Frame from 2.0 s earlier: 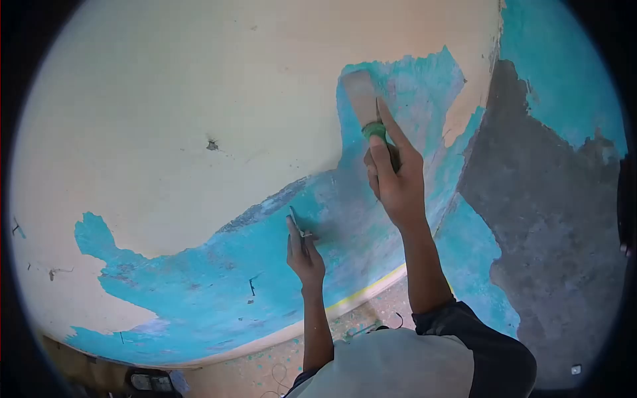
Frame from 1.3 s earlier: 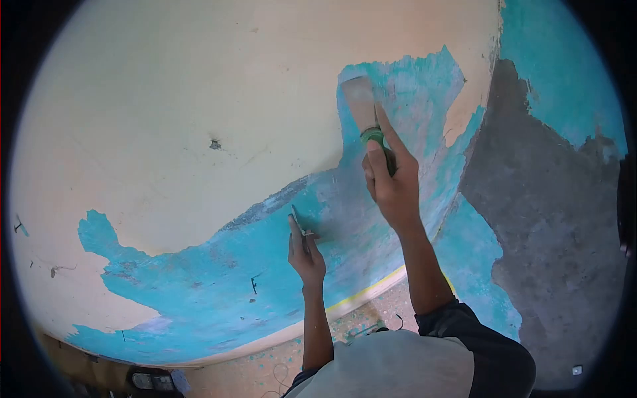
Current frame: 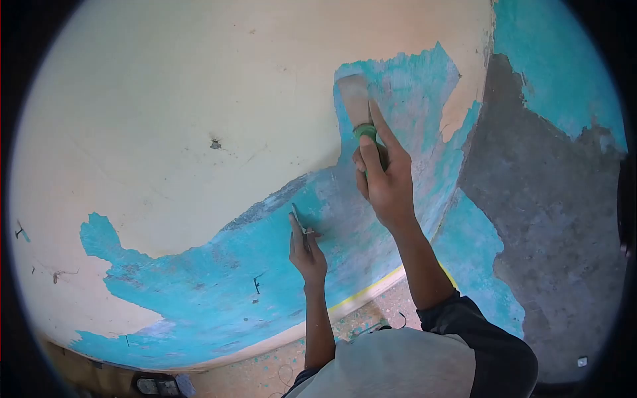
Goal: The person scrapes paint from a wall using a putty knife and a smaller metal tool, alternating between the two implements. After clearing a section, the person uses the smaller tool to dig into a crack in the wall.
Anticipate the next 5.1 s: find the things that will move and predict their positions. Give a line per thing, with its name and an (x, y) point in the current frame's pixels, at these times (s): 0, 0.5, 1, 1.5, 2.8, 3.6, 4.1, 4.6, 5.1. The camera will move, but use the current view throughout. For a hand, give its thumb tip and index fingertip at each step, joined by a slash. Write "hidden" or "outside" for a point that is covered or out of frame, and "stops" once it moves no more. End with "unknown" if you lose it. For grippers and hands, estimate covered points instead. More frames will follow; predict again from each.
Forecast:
green-handled putty knife: (362, 122) (362, 113) (361, 115) (362, 122) (363, 176) (363, 175) (364, 171) (351, 209) (356, 195)
small metal scraper: (302, 228) (301, 228) (300, 228) (301, 228) (302, 228) (303, 229) (303, 229) (296, 250) (295, 251)
left hand: (306, 233)/(288, 214) (307, 233)/(288, 214) (307, 233)/(288, 215) (306, 233)/(287, 214) (307, 234)/(288, 216) (308, 235)/(289, 216) (307, 234)/(289, 216) (303, 255)/(285, 238) (302, 256)/(283, 240)
right hand: (364, 141)/(368, 109) (362, 132)/(369, 100) (361, 135)/(367, 100) (364, 138)/(371, 101) (364, 194)/(371, 163) (364, 190)/(373, 156) (363, 187)/(372, 155) (352, 223)/(358, 194) (357, 209)/(365, 178)

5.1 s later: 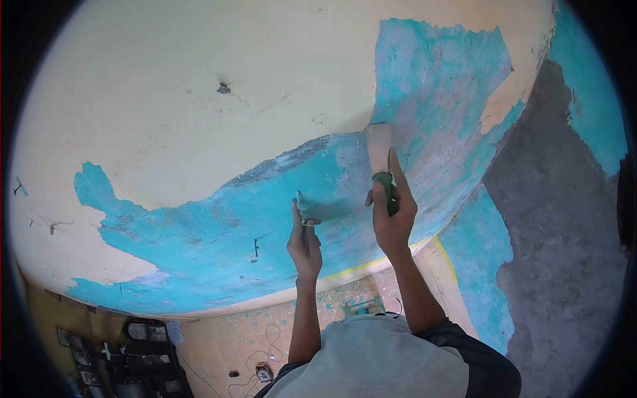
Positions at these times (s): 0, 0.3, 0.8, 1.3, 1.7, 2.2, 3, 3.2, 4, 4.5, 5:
green-handled putty knife: (381, 170) (377, 188) (378, 185) (387, 162) (377, 179) (386, 162) (386, 167) (391, 154) (401, 129) (399, 137) (400, 140)
right hand: (379, 186)/(395, 152) (377, 205)/(388, 171) (378, 199)/(385, 172) (385, 179)/(397, 149) (376, 194)/(389, 165) (383, 179)/(397, 149) (384, 180)/(396, 151) (389, 171)/(401, 140) (398, 150)/(410, 118) (397, 157)/(408, 124) (397, 158)/(408, 124)

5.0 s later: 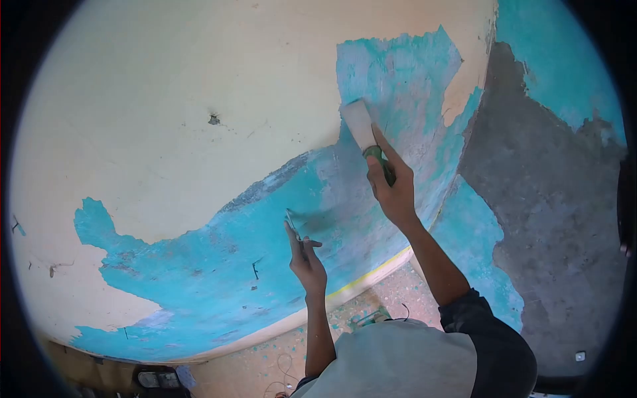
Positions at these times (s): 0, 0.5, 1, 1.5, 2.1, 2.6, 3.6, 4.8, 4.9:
green-handled putty knife: (369, 144) (366, 133) (367, 139) (367, 134) (366, 132) (367, 119) (367, 95) (367, 85) (369, 98)
right hand: (370, 160)/(374, 130) (368, 152)/(373, 121) (369, 157)/(374, 127) (368, 150)/(376, 118) (366, 145)/(375, 112) (368, 136)/(377, 101) (367, 112)/(373, 78) (366, 98)/(374, 68) (369, 112)/(377, 79)

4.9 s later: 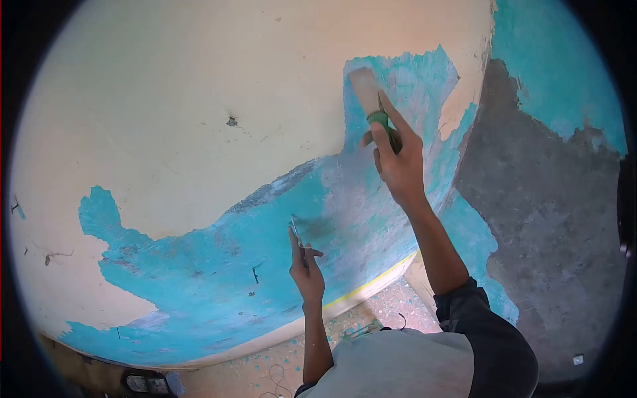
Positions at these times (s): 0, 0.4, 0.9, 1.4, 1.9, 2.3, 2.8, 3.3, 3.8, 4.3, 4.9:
green-handled putty knife: (374, 110) (372, 116) (370, 107) (371, 104) (370, 147) (366, 193) (366, 176) (368, 174) (367, 172) (370, 152) (367, 168)
right hand: (374, 123)/(382, 94) (372, 127)/(379, 97) (370, 125)/(378, 91) (371, 121)/(376, 89) (368, 164)/(377, 131) (366, 205)/(372, 177) (365, 191)/(373, 161) (368, 190)/(374, 159) (366, 186)/(374, 157) (370, 165)/(378, 133) (366, 184)/(374, 155)

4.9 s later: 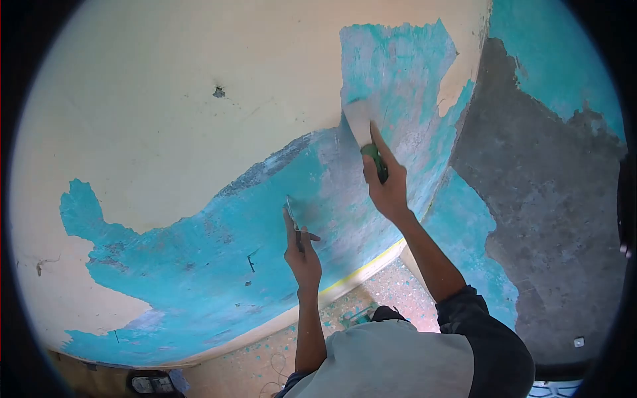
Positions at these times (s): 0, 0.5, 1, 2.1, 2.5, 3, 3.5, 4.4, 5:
green-handled putty knife: (367, 142) (368, 123) (371, 97) (371, 89) (370, 80) (370, 89) (370, 85) (371, 102) (372, 69)
right hand: (367, 159)/(375, 128) (368, 139)/(376, 105) (371, 115)/(378, 80) (369, 106)/(378, 72) (369, 98)/(378, 63) (369, 106)/(377, 68) (368, 103)/(377, 68) (369, 119)/(375, 85) (369, 87)/(378, 56)

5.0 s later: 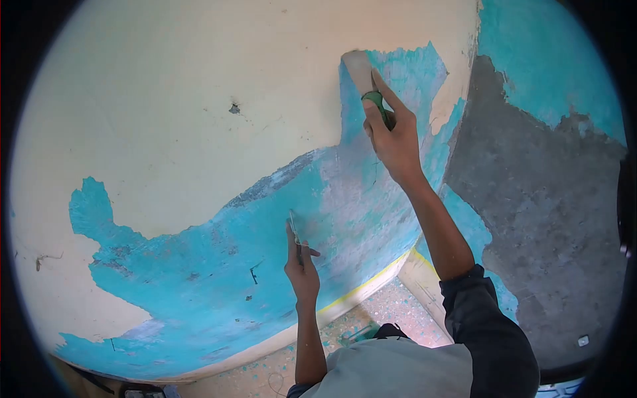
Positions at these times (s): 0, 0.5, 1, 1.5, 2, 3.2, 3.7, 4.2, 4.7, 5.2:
green-handled putty knife: (369, 92) (369, 99) (370, 113) (367, 116) (366, 102) (365, 156) (361, 192) (357, 202) (361, 188) (362, 184)
right hand: (367, 107)/(374, 79) (367, 115)/(374, 85) (369, 128)/(375, 96) (364, 128)/(373, 96) (366, 117)/(374, 85) (363, 170)/(370, 142) (358, 204)/(365, 177) (366, 214)/(365, 190) (363, 199)/(364, 178) (365, 195)/(365, 170)

